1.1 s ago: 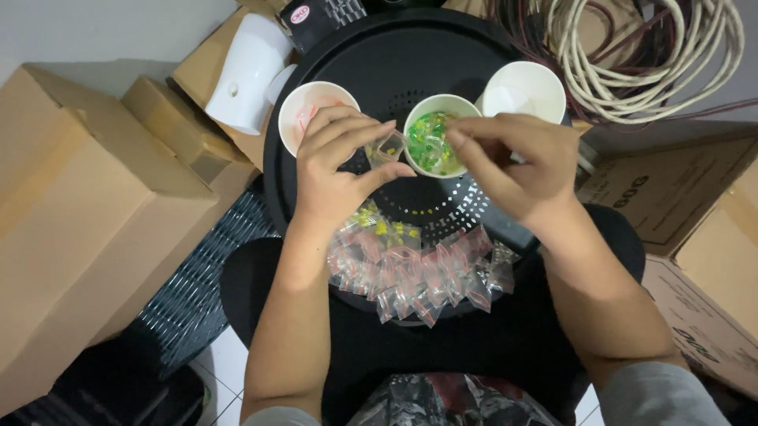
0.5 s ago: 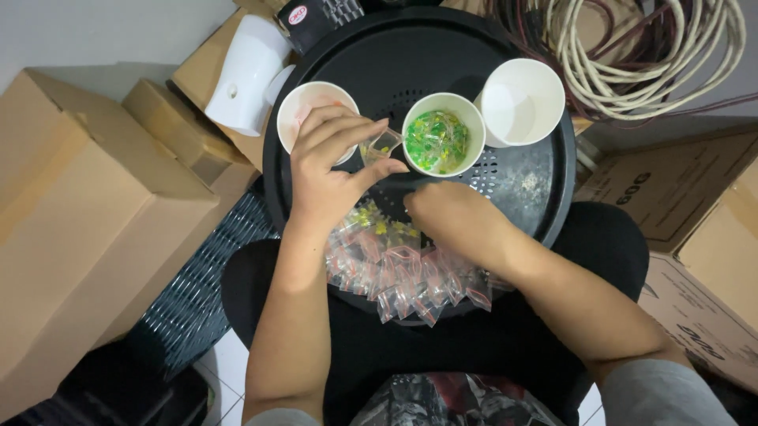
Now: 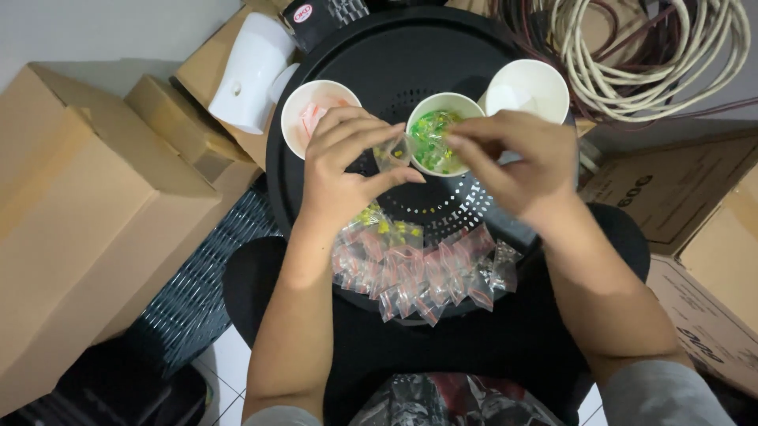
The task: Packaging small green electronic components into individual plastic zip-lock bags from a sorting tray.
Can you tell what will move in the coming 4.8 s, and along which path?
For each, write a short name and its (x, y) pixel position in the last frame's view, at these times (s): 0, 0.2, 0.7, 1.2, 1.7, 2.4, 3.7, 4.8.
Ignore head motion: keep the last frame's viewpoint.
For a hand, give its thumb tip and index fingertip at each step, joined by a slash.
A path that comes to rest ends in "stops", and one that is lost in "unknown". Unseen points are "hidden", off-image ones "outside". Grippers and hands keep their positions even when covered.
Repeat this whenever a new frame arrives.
small clear zip-lock bag with yellow components: (393, 151) (399, 153) (388, 147) (389, 150) (398, 154) (381, 149) (400, 160) (405, 173)
left hand: (423, 172)/(402, 126) (427, 176)/(408, 130) (412, 164)/(391, 123) (414, 167)/(394, 124) (428, 175)/(408, 127) (412, 167)/(389, 119) (429, 183)/(410, 136) (416, 153)/(407, 151)
right hand: (447, 139)/(448, 126) (419, 153)/(413, 141) (421, 207)/(421, 198) (421, 201)/(415, 207) (438, 136)/(433, 124) (444, 208)/(440, 205) (448, 154)/(446, 143) (432, 151)/(424, 149)

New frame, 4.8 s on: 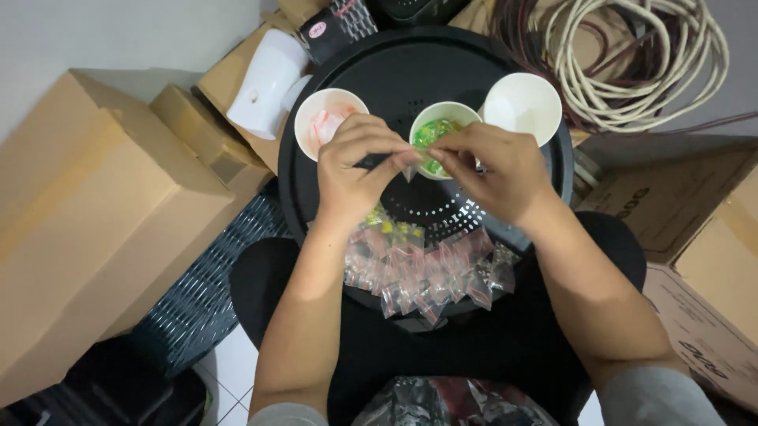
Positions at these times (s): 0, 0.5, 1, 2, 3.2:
small clear zip-lock bag with yellow components: (411, 163) (422, 221) (424, 229) hidden (415, 237)
left hand: (422, 150)/(413, 148) (377, 141)/(393, 131) (357, 140)/(395, 135) (339, 126)/(398, 135) (382, 127)/(405, 137)
right hand: (437, 150)/(429, 148) (439, 219)/(432, 221) (419, 256)/(418, 224) (411, 265)/(423, 257) (446, 145)/(447, 135)

